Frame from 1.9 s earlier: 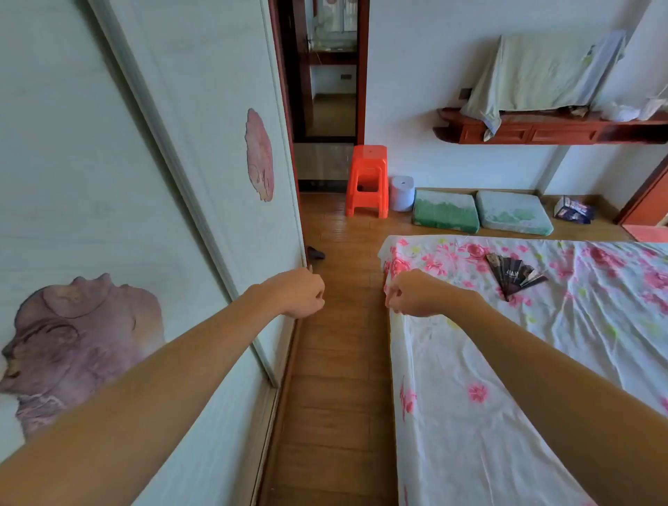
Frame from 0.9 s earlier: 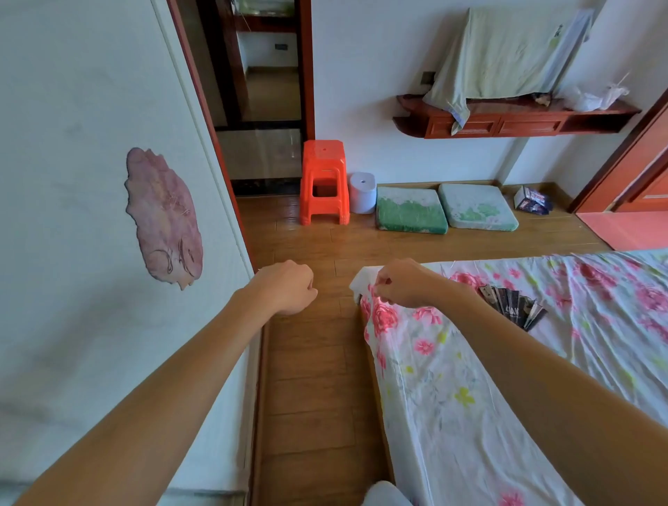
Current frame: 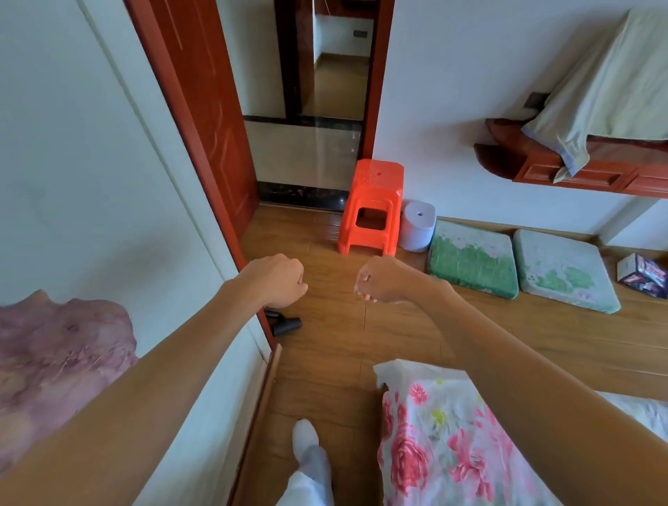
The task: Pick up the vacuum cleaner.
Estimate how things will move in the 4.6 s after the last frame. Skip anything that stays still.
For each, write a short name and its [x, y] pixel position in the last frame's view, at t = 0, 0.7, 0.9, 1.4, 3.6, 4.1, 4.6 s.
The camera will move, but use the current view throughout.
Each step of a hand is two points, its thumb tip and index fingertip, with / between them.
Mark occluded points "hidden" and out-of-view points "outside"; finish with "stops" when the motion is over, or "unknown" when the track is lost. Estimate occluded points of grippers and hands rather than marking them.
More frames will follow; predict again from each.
black power cord with plug: hidden [263, 299] [263, 299] [263, 299] [263, 299] [251, 309] [261, 311]
left hand: [304, 279]/[294, 290] [302, 183]/[292, 187] [287, 167]/[281, 173] [255, 170]/[250, 178] [241, 264]/[245, 264] [248, 295]/[245, 307] [259, 298]/[262, 293]
right hand: [361, 286]/[361, 295] [343, 176]/[343, 185] [331, 163]/[331, 170] [286, 150]/[288, 157] [227, 250]/[231, 246] [256, 283]/[252, 288] [255, 299]/[249, 303]

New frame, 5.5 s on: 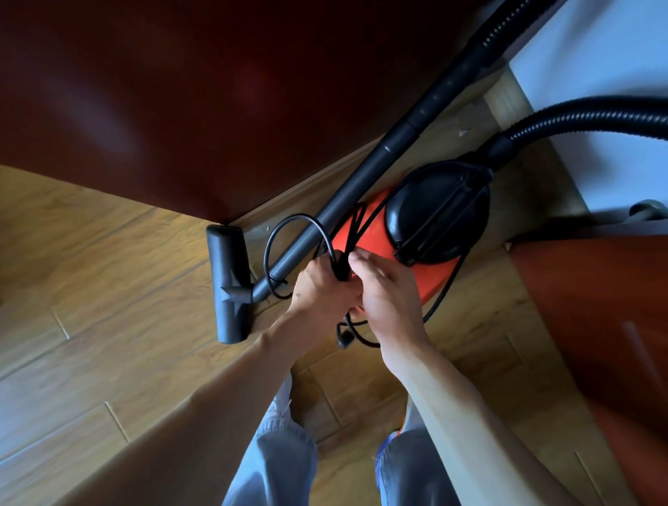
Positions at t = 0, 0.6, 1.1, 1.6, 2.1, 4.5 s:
red and black vacuum cleaner: [417, 232] [421, 237] [424, 232] [396, 257] [342, 309] [293, 362]
black vacuum wand with floor nozzle: [371, 172] [371, 172] [371, 172] [371, 172] [371, 172] [223, 310]
black power cord with plug: [344, 276] [388, 279] [395, 252] [387, 245] [347, 278] [271, 347]
left hand: [353, 277]/[355, 284] [427, 268]/[435, 286] [396, 263]/[430, 255] [404, 269]/[409, 264] [392, 311]/[358, 316] [321, 380]/[310, 373]
right hand: [353, 254]/[352, 280] [485, 253]/[487, 231] [441, 209]/[430, 209] [433, 226]/[406, 238] [389, 301]/[382, 302] [241, 311]/[242, 285]

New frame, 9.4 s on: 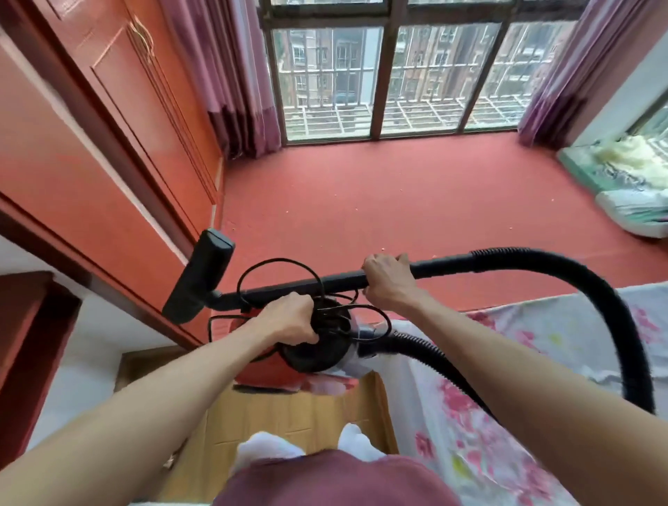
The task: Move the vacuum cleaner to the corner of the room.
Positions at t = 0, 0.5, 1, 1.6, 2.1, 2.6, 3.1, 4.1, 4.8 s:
red and black vacuum cleaner: [303, 344] [291, 234] [292, 165] [352, 113] [398, 94] [458, 74] [528, 67] [649, 87] outside
black vacuum wand with floor nozzle: [334, 284] [320, 206] [326, 154] [372, 108] [421, 94] [482, 80] [548, 71] [667, 97] outside
black power cord with plug: [284, 305] [278, 202] [290, 142] [346, 94] [398, 79] [465, 60] [531, 55] [654, 76] outside
left hand: [314, 337]/[304, 326] [300, 236]/[292, 226] [301, 173]/[301, 165] [356, 120]/[354, 116] [403, 100]/[404, 96] [462, 82]/[465, 76] [528, 74]/[530, 70] [643, 94]/[646, 93] outside/[667, 116]
right hand: [373, 279]/[369, 271] [351, 201]/[350, 198] [350, 154]/[351, 153] [395, 108]/[395, 107] [438, 95]/[440, 95] [495, 83]/[499, 84] [565, 74]/[567, 74] outside outside

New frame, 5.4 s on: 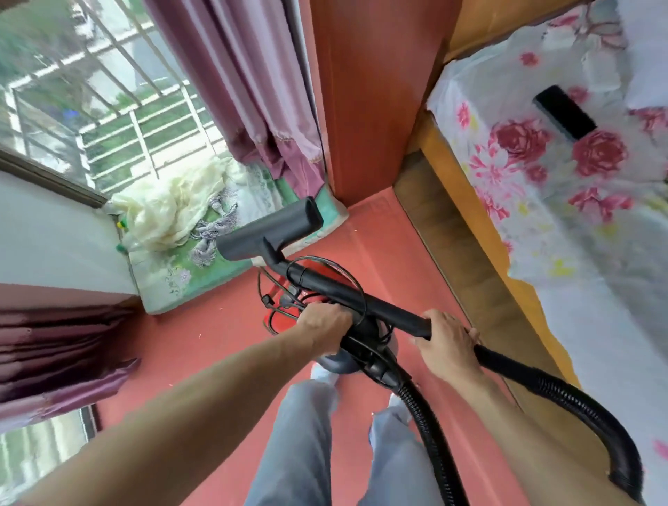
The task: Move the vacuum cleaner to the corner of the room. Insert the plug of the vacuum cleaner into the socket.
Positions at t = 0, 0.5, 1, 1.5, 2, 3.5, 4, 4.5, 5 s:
red and black vacuum cleaner: [334, 323] [352, 305] stops
black vacuum wand with floor nozzle: [365, 305] [383, 305] [371, 304] [379, 336] [375, 340] [377, 320] stops
black power cord with plug: [308, 297] [357, 279] [356, 296] [355, 301] [353, 303] [350, 307] [359, 305] [391, 299] [477, 200]
left hand: [334, 332]/[343, 323] [351, 302]/[353, 305] [345, 304]/[346, 305] [345, 301]/[344, 305] [326, 303]/[343, 300] [359, 337]/[359, 318] [348, 335]/[345, 326] [381, 339]/[367, 333] [314, 282]/[275, 281]
right hand: [415, 335]/[421, 321] [390, 338]/[400, 337] [365, 333]/[366, 340] [359, 361]/[364, 359] [354, 389]/[350, 384] [363, 310]/[375, 301] [366, 306]/[365, 309] [386, 295]/[381, 307] [524, 172]/[520, 182]

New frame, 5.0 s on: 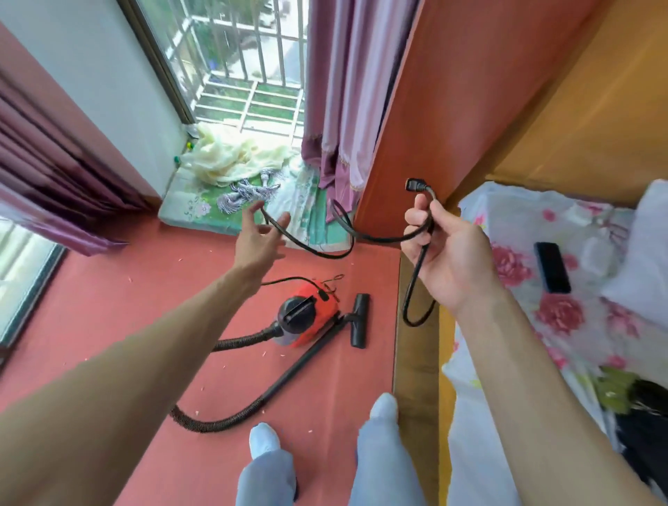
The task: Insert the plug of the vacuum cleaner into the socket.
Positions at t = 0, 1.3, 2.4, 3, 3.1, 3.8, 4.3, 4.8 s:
black power cord with plug: [402, 214] [582, 106] [550, 68] [505, 83] [505, 85] [500, 88] [500, 87] [504, 82]
left hand: [286, 213]/[265, 204] [538, 112]/[505, 136] [539, 110]/[541, 114] [504, 112]/[512, 113] [505, 112]/[514, 112] [509, 113]/[506, 118] [507, 113]/[499, 119] [509, 110]/[500, 115]
right hand: [427, 202]/[416, 199] [609, 96]/[585, 95] [544, 69]/[544, 65] [493, 90]/[485, 94] [492, 93]/[484, 96] [495, 95]/[486, 100] [498, 91]/[487, 98] [501, 87]/[495, 98]

